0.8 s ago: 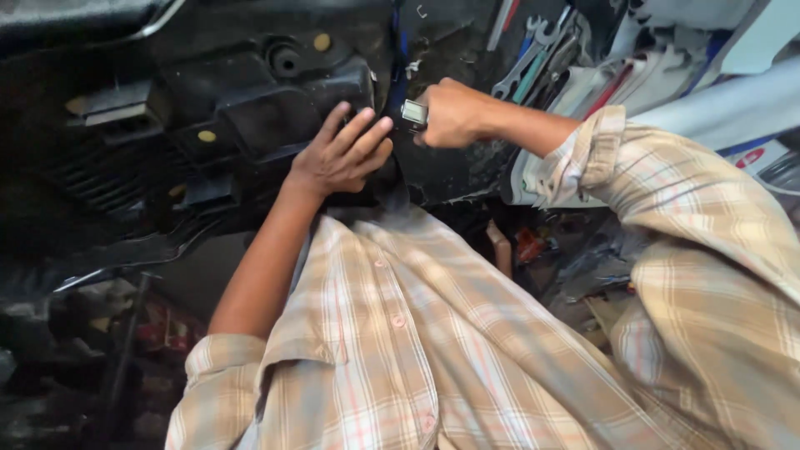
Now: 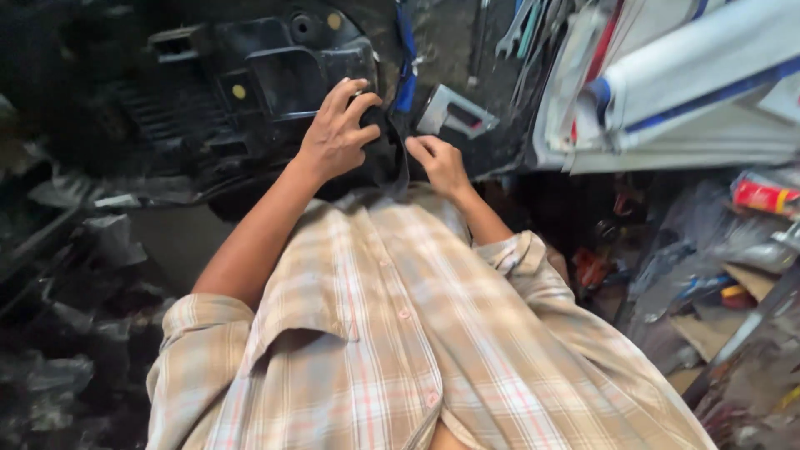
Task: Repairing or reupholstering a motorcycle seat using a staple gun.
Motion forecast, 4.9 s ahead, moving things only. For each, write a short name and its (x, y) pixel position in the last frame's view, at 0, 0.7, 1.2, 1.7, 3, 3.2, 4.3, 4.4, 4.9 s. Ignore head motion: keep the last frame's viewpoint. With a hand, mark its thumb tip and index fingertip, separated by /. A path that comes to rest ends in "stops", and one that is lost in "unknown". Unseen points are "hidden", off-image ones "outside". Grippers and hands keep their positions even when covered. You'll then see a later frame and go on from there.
black motorcycle seat: (188, 103) (182, 93) (187, 113) (184, 134) (202, 101) (203, 85) (210, 113) stops
metal staple gun: (455, 114) (455, 114) (455, 114) (455, 114) (420, 74) (439, 91) (391, 119) (391, 128) (399, 148)
left hand: (361, 149)/(369, 138) (354, 163)/(362, 148) (356, 137)/(362, 133) (351, 136)/(368, 128) (368, 142)/(373, 135) (365, 140)/(375, 133) (362, 138)/(359, 133) (361, 133)/(359, 129) (362, 120)/(360, 114)
right hand: (408, 145)/(416, 135) (381, 124)/(376, 138) (396, 162)/(400, 150) (395, 156)/(401, 144) (414, 102)/(432, 82) (442, 139)/(445, 104) (397, 159)/(398, 150) (400, 160)/(399, 149) (402, 168)/(407, 172)

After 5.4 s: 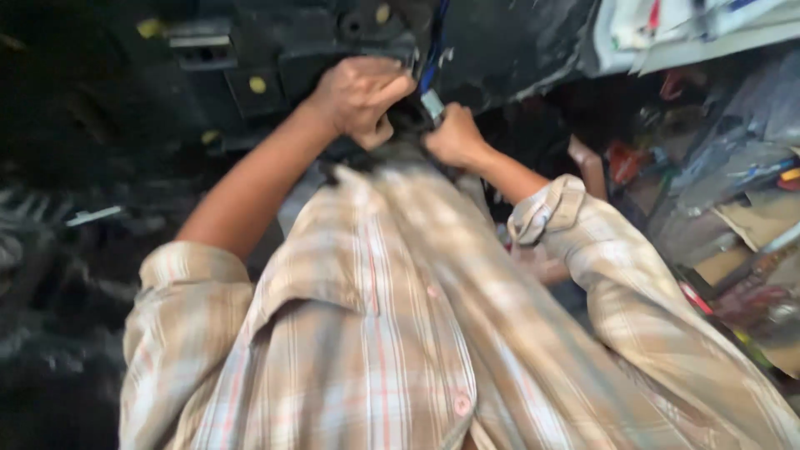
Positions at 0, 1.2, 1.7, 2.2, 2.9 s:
black motorcycle seat: (188, 98) (212, 79) (227, 105) (240, 51) outside
metal staple gun: (432, 109) (421, 150) (419, 140) (513, 134) outside
left hand: (386, 118)/(407, 86) (385, 34)/(392, 18) (426, 64)/(432, 33) unknown
right hand: (423, 132)/(438, 135) (425, 179)/(423, 170) (404, 162)/(416, 162) (511, 142)/(514, 138) (492, 100)/(493, 84)

